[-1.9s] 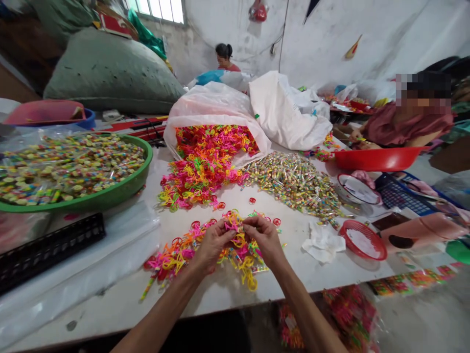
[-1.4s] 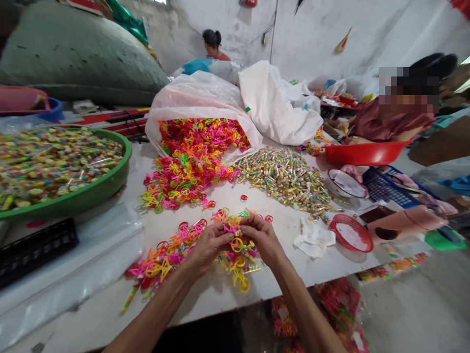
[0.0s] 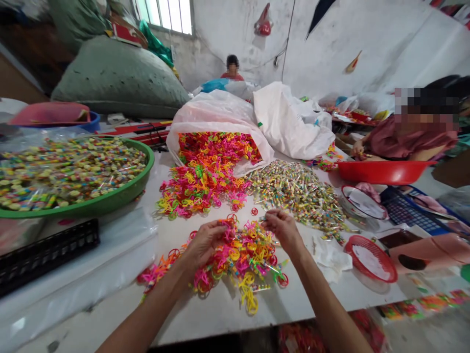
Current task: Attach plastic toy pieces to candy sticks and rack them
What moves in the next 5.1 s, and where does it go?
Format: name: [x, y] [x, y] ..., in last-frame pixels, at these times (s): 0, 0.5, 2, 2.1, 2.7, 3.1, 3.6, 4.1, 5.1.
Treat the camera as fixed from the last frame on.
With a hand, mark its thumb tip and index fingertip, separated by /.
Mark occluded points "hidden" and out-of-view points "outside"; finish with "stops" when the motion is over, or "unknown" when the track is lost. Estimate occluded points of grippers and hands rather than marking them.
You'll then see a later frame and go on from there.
pink toy bicycle with red wheels: [228, 227] [229, 243] hidden hidden hidden hidden hidden hidden hidden
green toy bicycle with yellow wheels: hidden hidden hidden [225, 190] [217, 230] [222, 244] [231, 250] [232, 249] hidden
striped candy stick: [264, 219] [243, 238] hidden hidden hidden hidden hidden hidden hidden
striped candy stick: hidden hidden hidden [269, 208] [236, 227] [240, 239] [243, 252] [245, 250] hidden
left hand: [230, 227]/[230, 225] [232, 245]/[229, 241] [233, 197]/[232, 195] [232, 195]/[230, 193] [225, 241]/[223, 234] [229, 259]/[232, 257] [235, 261]/[236, 260] [237, 260]/[236, 260] unknown
right hand: [267, 213]/[267, 214] [247, 238]/[248, 237] [272, 212]/[269, 212] [272, 211]/[269, 211] [239, 223]/[239, 226] [238, 245]/[243, 235] [245, 245]/[248, 248] [242, 250]/[244, 255] [278, 218]/[279, 219]

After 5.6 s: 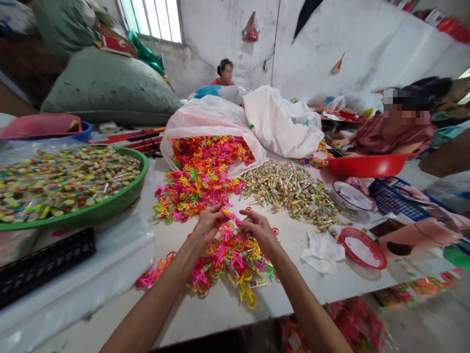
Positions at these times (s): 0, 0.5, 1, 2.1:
pink toy bicycle with red wheels: [226, 215] [219, 237] [184, 238] [195, 246]
striped candy stick: [242, 220] [235, 235] [235, 233] [228, 238]
left hand: [228, 215]/[226, 205] [210, 235]/[213, 235] [201, 247]/[199, 239] [212, 247]/[210, 246]
right hand: [243, 222]/[241, 213] [235, 233]/[231, 235] [234, 237]/[231, 238] [232, 237]/[232, 236]

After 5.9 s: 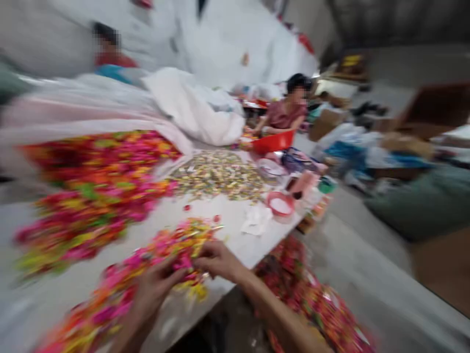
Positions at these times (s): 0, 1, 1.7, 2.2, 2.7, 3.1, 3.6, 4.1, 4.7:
pink toy bicycle with red wheels: [183, 262] [144, 251] hidden hidden hidden hidden hidden hidden hidden
green toy bicycle with yellow wheels: hidden hidden hidden hidden [80, 250] [66, 290] [66, 310] [68, 319] [81, 321]
striped candy stick: hidden hidden hidden hidden [180, 220] [120, 260] [119, 281] [116, 298] [117, 293]
left hand: [187, 265]/[185, 254] [149, 256]/[158, 245] [113, 225]/[118, 219] unknown
right hand: [191, 265]/[194, 267] [156, 241]/[163, 247] [187, 194]/[187, 194] unknown

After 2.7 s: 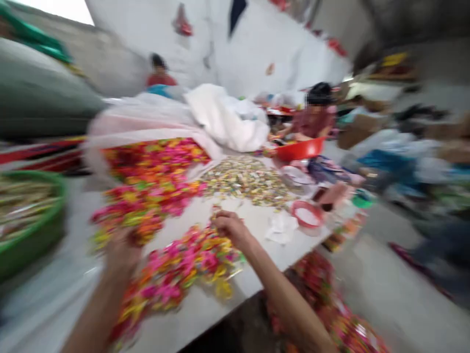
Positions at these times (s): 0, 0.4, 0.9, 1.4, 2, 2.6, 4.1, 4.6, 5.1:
green toy bicycle with yellow wheels: [140, 233] [133, 263] [134, 278] [134, 286] [141, 290] [164, 281] [144, 255] [128, 270] [124, 281]
striped candy stick: [214, 218] [170, 245] [168, 263] [165, 277] [167, 273] [182, 264] hidden hidden hidden
striped candy stick: hidden hidden hidden hidden hidden hidden hidden [204, 212] [158, 271]
left hand: [177, 210]/[180, 207] [145, 264]/[144, 246] [138, 266]/[152, 255] [153, 272]/[151, 262] [160, 277]/[158, 260] [175, 274]/[172, 256] [164, 240]/[165, 235] [146, 261]/[149, 251] [140, 277]/[143, 257]
right hand: [210, 224]/[214, 224] [172, 243]/[175, 241] [163, 272]/[164, 262] [155, 287]/[168, 276] [169, 262]/[175, 268] [182, 262]/[184, 261] [215, 205]/[213, 205] [203, 211]/[207, 212] [159, 270]/[158, 270]

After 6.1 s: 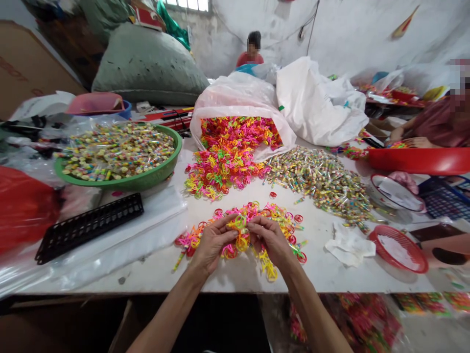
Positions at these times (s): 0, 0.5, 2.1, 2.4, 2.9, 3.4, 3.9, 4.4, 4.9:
green toy bicycle with yellow wheels: hidden hidden hidden [205, 200] [233, 229] [236, 240] [240, 249] [243, 243] hidden
striped candy stick: hidden hidden hidden hidden [287, 204] [251, 233] [250, 242] [253, 240] hidden
right hand: [249, 223]/[249, 229] [256, 225]/[252, 229] [294, 185]/[296, 179] [296, 187]/[298, 186] [285, 203]/[281, 210] [251, 231]/[249, 238] [251, 236]/[251, 245] [257, 240]/[255, 244] [263, 239]/[263, 241]

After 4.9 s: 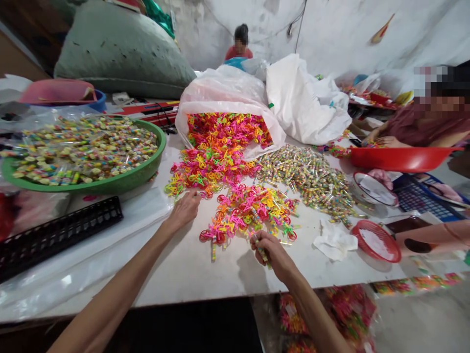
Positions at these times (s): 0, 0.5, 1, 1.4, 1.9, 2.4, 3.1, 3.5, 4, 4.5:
green toy bicycle with red wheels: [195, 199] [197, 203] [212, 237] [219, 252] [222, 252] [219, 251] [242, 245] [239, 243] [239, 243] hidden
pink toy bicycle with red wheels: [184, 211] [184, 211] [184, 211] [184, 211] [184, 211] [184, 211] [182, 218] [179, 214] [175, 207] [191, 259]
striped candy stick: [260, 250] [244, 246] [245, 240] [236, 245] [238, 249] [235, 252] hidden hidden hidden hidden
striped candy stick: hidden hidden hidden hidden hidden [254, 254] [258, 255] [246, 266] [238, 256] [230, 248]
left hand: [197, 203]/[203, 203] [197, 206]/[198, 202] [214, 231]/[213, 230] [223, 248]/[223, 240] [225, 248]/[225, 241] [227, 248]/[224, 243] [189, 212]/[193, 215] [182, 214]/[189, 208] [191, 209]/[197, 205] [216, 249]/[216, 236]
right hand: [255, 242]/[255, 245] [235, 246]/[239, 255] [248, 231]/[248, 236] [239, 240]/[236, 241] [241, 247]/[239, 245] [238, 248]/[236, 247] [251, 248]/[247, 235] [240, 244]/[240, 234] [231, 260]/[235, 242] [229, 244]/[228, 241]

